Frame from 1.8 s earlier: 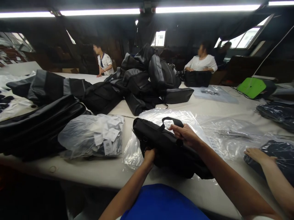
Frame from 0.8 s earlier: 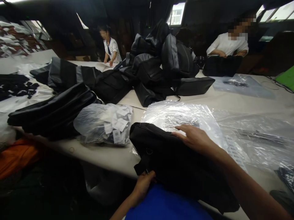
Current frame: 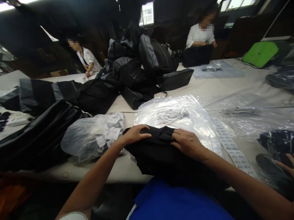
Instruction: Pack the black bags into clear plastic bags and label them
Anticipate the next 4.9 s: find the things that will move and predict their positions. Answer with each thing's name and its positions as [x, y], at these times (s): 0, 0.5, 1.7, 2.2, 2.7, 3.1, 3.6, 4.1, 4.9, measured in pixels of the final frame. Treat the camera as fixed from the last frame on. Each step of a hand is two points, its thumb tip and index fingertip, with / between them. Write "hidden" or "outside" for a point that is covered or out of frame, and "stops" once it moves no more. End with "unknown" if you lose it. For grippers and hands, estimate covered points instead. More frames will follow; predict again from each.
black fabric bag with handles and tags: [168, 156] [168, 155] [166, 150] [163, 147] [166, 147] [164, 148] [160, 152] [160, 152] [167, 144]
left hand: [151, 135]/[150, 130] [149, 149]/[148, 147] [143, 129]/[146, 130] [145, 129]/[150, 129] [151, 133]/[152, 134] [148, 135]/[151, 136] [146, 145]/[149, 144] [141, 163]/[148, 154] [143, 131]/[148, 130]
right hand: [173, 141]/[175, 142] [172, 141]/[173, 142] [180, 147]/[173, 136] [159, 142]/[155, 141] [159, 145]/[158, 143] [158, 147]/[157, 146] [177, 144]/[174, 135] [180, 161]/[175, 155] [207, 162]/[201, 156]

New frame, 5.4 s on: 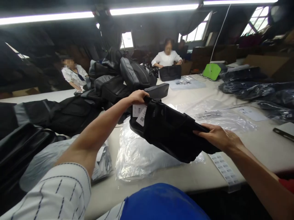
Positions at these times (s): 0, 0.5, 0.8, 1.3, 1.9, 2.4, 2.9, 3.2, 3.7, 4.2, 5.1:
black fabric bag with handles and tags: [171, 131] [175, 134] [170, 132] [154, 149] [156, 146] [150, 145] [156, 161] [153, 164] [145, 170] [151, 171] [148, 178]
left hand: [146, 104]/[147, 102] [150, 109]/[150, 106] [145, 101]/[149, 99] [150, 114]/[153, 116] [148, 140]/[143, 133] [141, 137]/[146, 132] [142, 158]/[149, 149] [142, 167]/[149, 154] [130, 171]/[142, 164] [137, 148]/[135, 149] [136, 154]/[135, 155]

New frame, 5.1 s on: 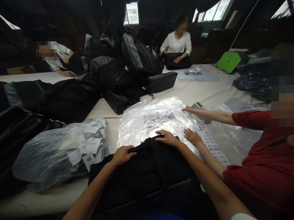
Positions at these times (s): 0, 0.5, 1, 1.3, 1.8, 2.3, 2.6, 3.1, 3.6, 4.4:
black fabric bag with handles and tags: [147, 180] [144, 174] [142, 174] [139, 172] [140, 168] [140, 164] [139, 163] [137, 164] [135, 160] [136, 165]
left hand: [135, 153]/[134, 153] [134, 148]/[134, 146] [134, 147]/[134, 144] [130, 164]/[131, 154] [124, 207]/[129, 178] [125, 174]/[123, 172] [121, 175]/[112, 179] [117, 160]/[117, 169] [112, 158]/[111, 158] [110, 170]/[108, 169]
right hand: [156, 139]/[155, 134] [166, 189]/[157, 162] [172, 191]/[157, 168] [166, 182]/[155, 171] [163, 185]/[154, 171] [152, 161]/[156, 159] [152, 159]/[158, 156] [150, 147]/[155, 152] [151, 143]/[153, 144] [165, 147]/[165, 144]

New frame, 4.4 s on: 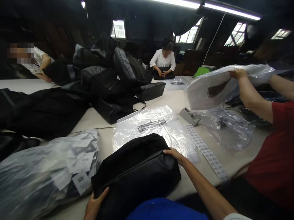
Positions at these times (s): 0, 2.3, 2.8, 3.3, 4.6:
black fabric bag with handles and tags: [136, 174] hidden [142, 177] [139, 162] [160, 154]
clear plastic bag with black print: [154, 131] [150, 137] [150, 134] [147, 132] [155, 130]
right hand: [164, 151]/[163, 148] [138, 157]/[138, 152] [135, 141]/[137, 144] [127, 134]/[132, 136] [145, 127]/[144, 128]

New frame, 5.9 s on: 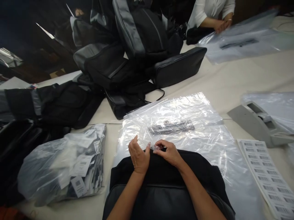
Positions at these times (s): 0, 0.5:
left hand: [146, 143]/[138, 137] [127, 153]/[132, 142]
right hand: [155, 149]/[156, 146] [158, 136]/[157, 138]

